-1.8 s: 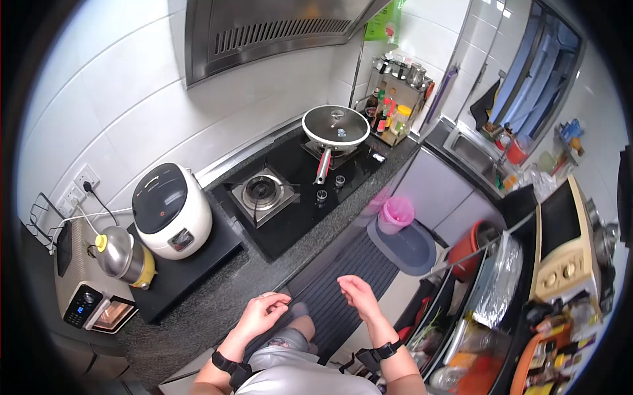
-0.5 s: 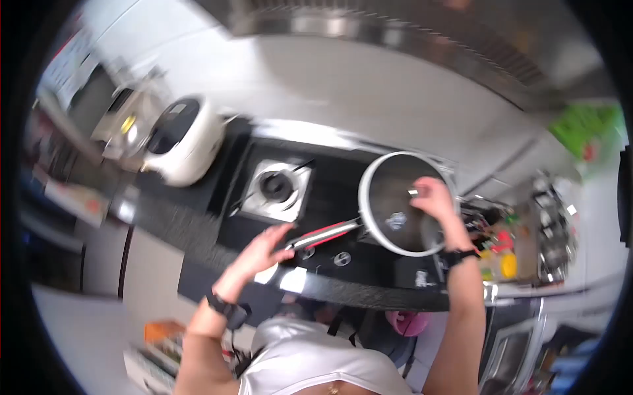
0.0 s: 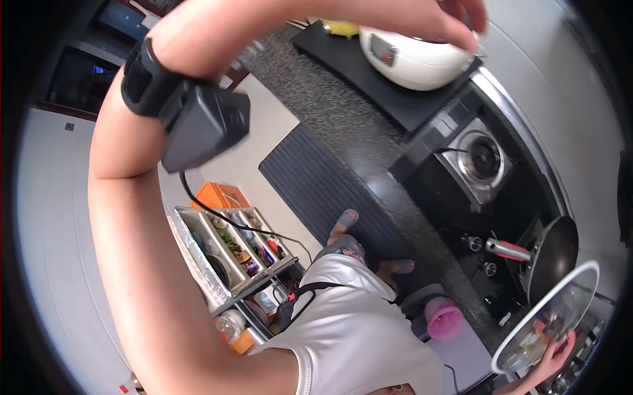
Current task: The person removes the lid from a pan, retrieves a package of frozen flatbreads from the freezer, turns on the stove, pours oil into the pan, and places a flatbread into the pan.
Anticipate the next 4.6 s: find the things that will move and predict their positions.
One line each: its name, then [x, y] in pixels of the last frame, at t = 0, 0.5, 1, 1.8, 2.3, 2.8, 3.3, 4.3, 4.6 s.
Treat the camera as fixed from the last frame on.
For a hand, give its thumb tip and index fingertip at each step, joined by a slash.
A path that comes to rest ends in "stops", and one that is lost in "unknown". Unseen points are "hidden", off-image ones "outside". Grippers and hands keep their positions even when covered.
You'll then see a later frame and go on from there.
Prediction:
glass pan lid with white rim: [546, 319] [478, 277] outside hidden hidden hidden hidden hidden hidden
left hand: [452, 64]/[459, 34] [268, 190]/[271, 179] [270, 172]/[280, 155] [214, 76]/[219, 71] unknown
right hand: [556, 337]/[569, 327] [507, 315]/[529, 299] [402, 25]/[435, 23] unknown

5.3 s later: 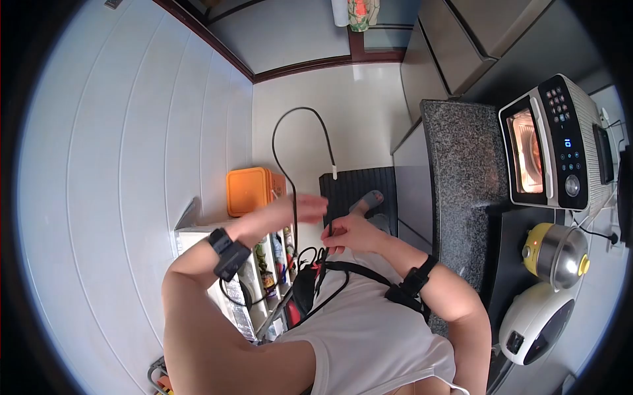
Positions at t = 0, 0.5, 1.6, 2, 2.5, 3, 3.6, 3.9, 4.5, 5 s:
left hand: [321, 202]/[327, 203] [319, 253]/[324, 243] [366, 271]/[365, 259] [361, 264]/[363, 252] [350, 268]/[358, 264] [335, 243]/[336, 239] unknown
right hand: [324, 240]/[324, 238] [348, 270]/[347, 254] [375, 264]/[376, 264] [371, 268]/[374, 262] [371, 268]/[374, 263] [373, 279]/[373, 273] [474, 355]/[480, 350] [444, 382]/[447, 379] outside outside

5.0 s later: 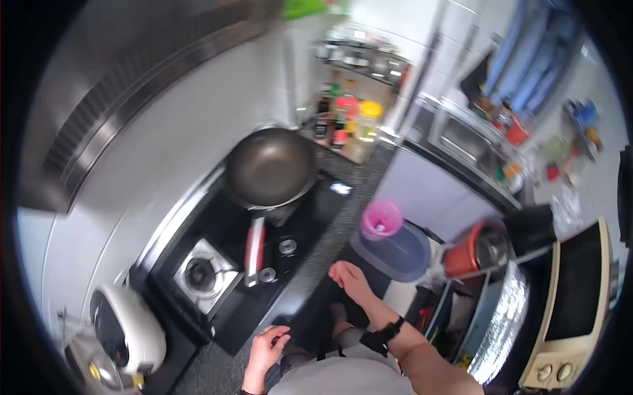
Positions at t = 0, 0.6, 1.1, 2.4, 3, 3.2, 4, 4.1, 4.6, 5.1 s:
gray-green scouring cloth: hidden hidden [508, 179] [473, 126] [487, 137] [503, 150] hidden hidden hidden hidden
left hand: [290, 337]/[290, 329] [393, 247]/[396, 241] [442, 182]/[442, 181] [467, 119]/[475, 125] [486, 132]/[483, 136] [472, 119]/[475, 126] [431, 94]/[423, 93] [420, 96]/[412, 94] [380, 217]/[357, 197] [392, 156]/[361, 130]
right hand: [335, 264]/[334, 272] [440, 203]/[440, 203] [504, 172]/[504, 174] [474, 120]/[476, 119] [486, 134]/[483, 137] [503, 157]/[506, 158] [452, 209]/[444, 217] [422, 214]/[419, 219] [344, 259]/[338, 254] [414, 285]/[392, 303]

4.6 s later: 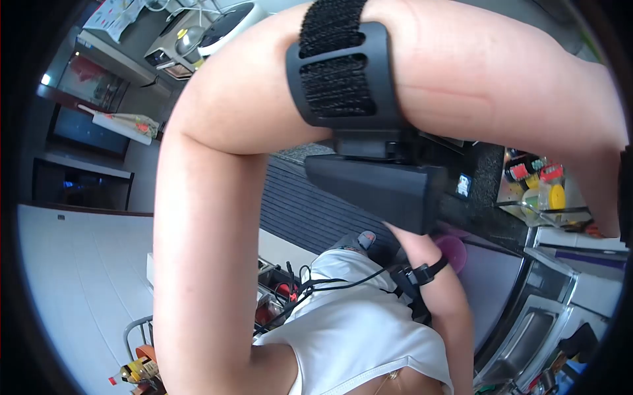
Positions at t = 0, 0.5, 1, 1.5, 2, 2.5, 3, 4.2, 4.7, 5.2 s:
left hand: [352, 115]/[389, 92] [463, 87]/[482, 45] [616, 238]/[614, 181] [455, 60]/[454, 55] [273, 16]/[285, 14] [312, 43]/[318, 42] [352, 115]/[353, 87] [145, 165]/[145, 161] [126, 146]/[127, 145] [130, 133]/[132, 129]
right hand: [367, 184]/[372, 177] [336, 272]/[318, 251] [260, 348]/[253, 339] [300, 288]/[295, 282] [237, 174]/[251, 191] [262, 139]/[271, 169] [369, 155]/[374, 157] [145, 158]/[147, 156] [128, 114]/[127, 108] [137, 93]/[136, 85]

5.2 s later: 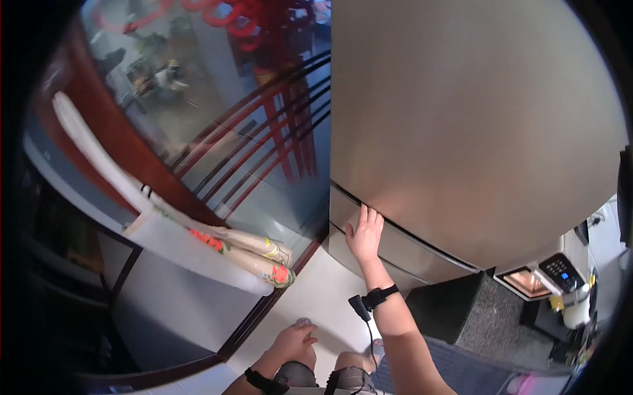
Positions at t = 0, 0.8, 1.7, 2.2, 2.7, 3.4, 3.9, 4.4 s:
steel freezer door: [381, 269] [381, 269] [374, 264] [369, 290] [391, 327] [394, 330] [392, 329] [402, 332]
translucent white freezer drawer: hidden hidden hidden [373, 250] [373, 250] [388, 239] [389, 243] [386, 238]
left hand: [316, 339]/[316, 325] [297, 334]/[301, 325] [306, 322]/[310, 315] [310, 306]/[312, 302] [383, 261]/[384, 262] [396, 232]/[400, 234] [401, 239]/[402, 241] [391, 237]/[390, 238]
right hand: [350, 224]/[365, 201] [349, 257]/[348, 245] [351, 249]/[359, 239] [342, 313]/[349, 303] [381, 372]/[393, 364] [386, 374]/[400, 365] [386, 374]/[398, 366] [391, 375]/[403, 366]

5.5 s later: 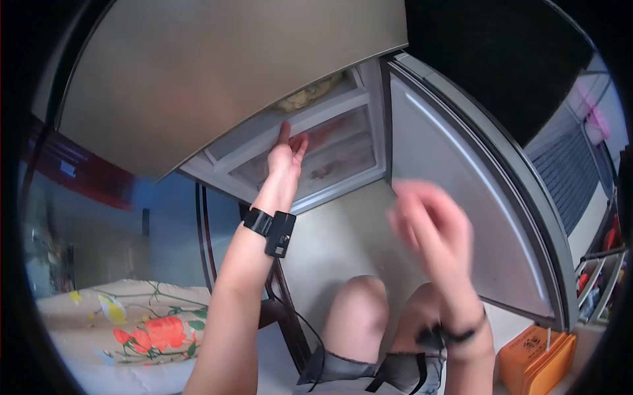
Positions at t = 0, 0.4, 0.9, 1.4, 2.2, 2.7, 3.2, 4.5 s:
translucent white freezer drawer: [289, 130] [286, 133] [284, 133] [284, 135] [294, 143] [292, 162] [294, 165] [285, 173]
silver and gold Yaki Nori package: hidden hidden hidden hidden [312, 102] [305, 124] [281, 129] [307, 139]
left hand: [285, 121]/[289, 122] [286, 120]/[292, 127] [288, 121]/[293, 125] [291, 125]/[296, 132] [290, 148]/[302, 147] [294, 164]/[305, 165] [301, 168]/[309, 170] [297, 172]/[304, 171]
right hand: [417, 201]/[405, 188] [336, 70]/[325, 73] [336, 62]/[334, 71] [335, 67]/[330, 82] [318, 120]/[313, 137] [347, 141]/[334, 151] [342, 126]/[334, 130] [396, 82]/[337, 97]

